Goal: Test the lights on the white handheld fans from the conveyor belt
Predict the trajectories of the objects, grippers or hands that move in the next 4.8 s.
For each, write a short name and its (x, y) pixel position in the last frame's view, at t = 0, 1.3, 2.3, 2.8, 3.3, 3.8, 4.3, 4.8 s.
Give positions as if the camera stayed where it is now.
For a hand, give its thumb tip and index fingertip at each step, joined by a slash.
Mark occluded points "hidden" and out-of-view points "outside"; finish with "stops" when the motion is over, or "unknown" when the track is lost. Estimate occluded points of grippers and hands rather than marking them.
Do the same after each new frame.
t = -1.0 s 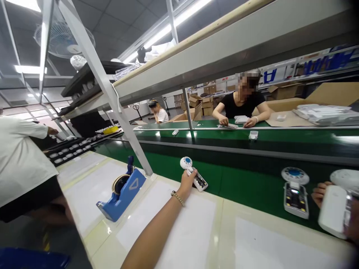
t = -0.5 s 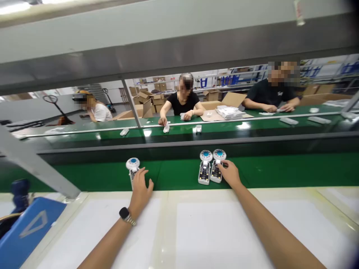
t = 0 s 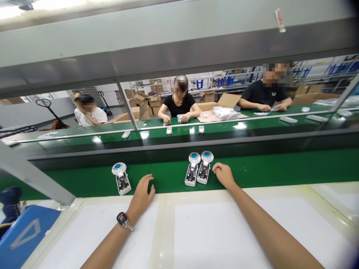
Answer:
white handheld fan: (192, 170) (192, 170) (142, 173) (173, 186) (181, 195) (175, 200) stops
left hand: (153, 185)/(154, 179) (159, 190)/(160, 182) (141, 178)/(135, 174) (163, 198)/(164, 184) (175, 211)/(177, 194) (162, 196)/(170, 180) stops
right hand: (218, 171)/(213, 172) (207, 179)/(203, 184) (201, 181)/(196, 184) (180, 189)/(179, 180) (180, 191)/(180, 181) (176, 205)/(175, 188) stops

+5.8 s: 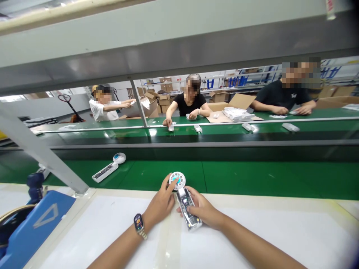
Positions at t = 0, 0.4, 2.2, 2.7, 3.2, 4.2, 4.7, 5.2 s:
white handheld fan: (185, 201) (185, 200) (100, 167) stops
speckled cup with green lid: hidden hidden hidden hidden hidden (211, 232) (216, 243) (209, 256)
right hand: (185, 208)/(182, 189) (185, 208)/(182, 189) (346, 61)/outside unknown

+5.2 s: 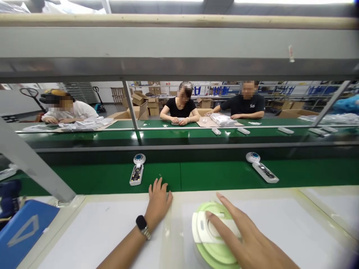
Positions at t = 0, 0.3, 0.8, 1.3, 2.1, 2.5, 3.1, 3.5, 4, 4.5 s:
speckled cup with green lid: (216, 238) (218, 241) (211, 250) (207, 245) (206, 256) (207, 251) (209, 248) stops
white handheld fan: (262, 168) (262, 168) (262, 168) (262, 168) (262, 168) (262, 168) (205, 169) (200, 167) (197, 172) (194, 175)
left hand: (169, 191)/(168, 185) (169, 191)/(168, 186) (171, 191)/(169, 187) (171, 190)/(168, 185) (170, 191)/(170, 189) (171, 192)/(171, 190) (180, 208)/(189, 202) (185, 207)/(191, 199) stops
right hand: (222, 268)/(208, 219) outside/(201, 215) outside/(198, 238) outside/(202, 241) (201, 212)/(193, 198) (205, 200)/(193, 203) (205, 173)/(208, 172) (201, 170)/(199, 171) (198, 174)/(195, 169) (195, 180)/(192, 171)

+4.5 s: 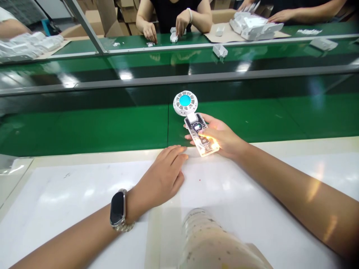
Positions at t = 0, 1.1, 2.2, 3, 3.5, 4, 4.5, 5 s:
white handheld fan: (196, 125) (195, 127) (184, 150) (216, 108) (199, 110) stops
left hand: (179, 170)/(190, 160) (177, 164)/(183, 143) (183, 160)/(172, 128) (177, 163)/(182, 139) (178, 163)/(181, 140) (178, 163)/(182, 141) (180, 164)/(185, 148) (180, 165)/(186, 152)
right hand: (197, 133)/(192, 117) (198, 138)/(189, 119) (192, 161)/(175, 141) (218, 110)/(219, 100) (203, 134)/(192, 130) (202, 135)/(194, 138) stops

